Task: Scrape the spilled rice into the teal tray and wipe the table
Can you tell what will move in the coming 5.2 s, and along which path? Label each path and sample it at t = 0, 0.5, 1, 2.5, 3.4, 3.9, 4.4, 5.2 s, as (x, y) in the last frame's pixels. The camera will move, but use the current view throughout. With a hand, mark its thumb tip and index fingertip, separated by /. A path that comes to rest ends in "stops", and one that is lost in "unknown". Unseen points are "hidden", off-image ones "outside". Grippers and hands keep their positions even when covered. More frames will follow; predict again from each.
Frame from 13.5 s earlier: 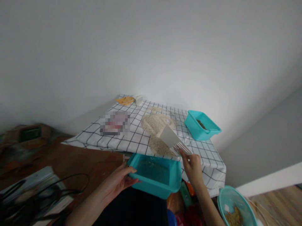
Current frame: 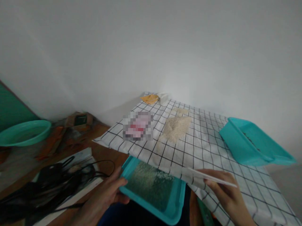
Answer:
white slotted plastic scraper: (210, 178) (180, 137) (180, 138) (188, 140) (187, 136) (187, 134) (184, 129) (176, 129)
left hand: (131, 180)/(132, 171) (128, 181)/(120, 173) (129, 180)/(128, 168) (130, 176)/(128, 167) (126, 177)/(125, 167) (127, 176)/(124, 166) (131, 172)/(127, 167) (130, 172)/(128, 165)
right hand: (205, 179)/(194, 175) (184, 145)/(177, 142) (184, 145)/(179, 142) (193, 150)/(191, 151) (192, 145)/(193, 142) (190, 144)/(191, 141) (185, 139)/(185, 136) (179, 139)/(175, 136)

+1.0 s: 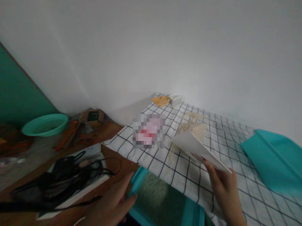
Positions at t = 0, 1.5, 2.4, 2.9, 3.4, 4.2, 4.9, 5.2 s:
teal rectangular tray: (164, 202) (165, 206) (161, 203) (163, 204) (166, 206) (166, 207) (166, 211) (166, 210)
white slotted plastic scraper: (198, 151) (207, 154) (206, 149) (206, 146) (201, 140) (192, 139) (196, 159) (201, 137)
left hand: (137, 193)/(136, 176) (138, 186)/(136, 174) (134, 186)/(133, 173) (134, 185)/(132, 172) (139, 183)/(135, 173) (139, 182)/(136, 172) (140, 183)/(137, 172) (139, 183)/(140, 170)
right hand: (204, 161)/(196, 154) (216, 169)/(210, 167) (214, 162)/(213, 157) (210, 160)/(210, 155) (204, 153)/(202, 148) (196, 152)/(191, 147) (204, 171)/(200, 165) (202, 151)/(199, 147)

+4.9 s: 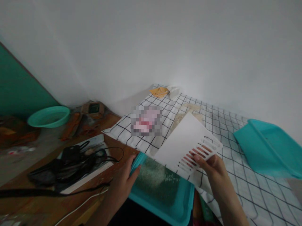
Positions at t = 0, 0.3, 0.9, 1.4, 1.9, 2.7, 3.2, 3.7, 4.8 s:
teal rectangular tray: (160, 188) (160, 187) (160, 185) (158, 180) (159, 183) (161, 187) (161, 188) (161, 187) (159, 186)
white slotted plastic scraper: (188, 144) (194, 125) (174, 133) (224, 132) (205, 127) (196, 147) (192, 139) (187, 147) (257, 178)
pile of white rice: (184, 113) (184, 113) (184, 113) (184, 113) (181, 125) (180, 128) (184, 123) stops
right hand: (194, 154)/(191, 150) (193, 138)/(191, 134) (178, 143)/(173, 141) (222, 144)/(221, 139) (206, 138)/(204, 134) (200, 160)/(197, 155) (194, 153)/(189, 150) (192, 160)/(188, 153) (258, 189)/(257, 186)

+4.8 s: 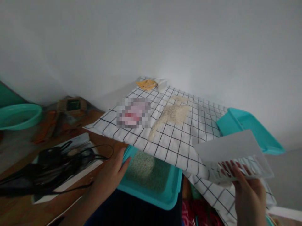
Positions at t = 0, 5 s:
white slotted plastic scraper: (232, 157) (177, 106)
pile of white rice: (174, 114) (172, 123)
right hand: (232, 165)/(232, 163) (188, 107)/(184, 105)

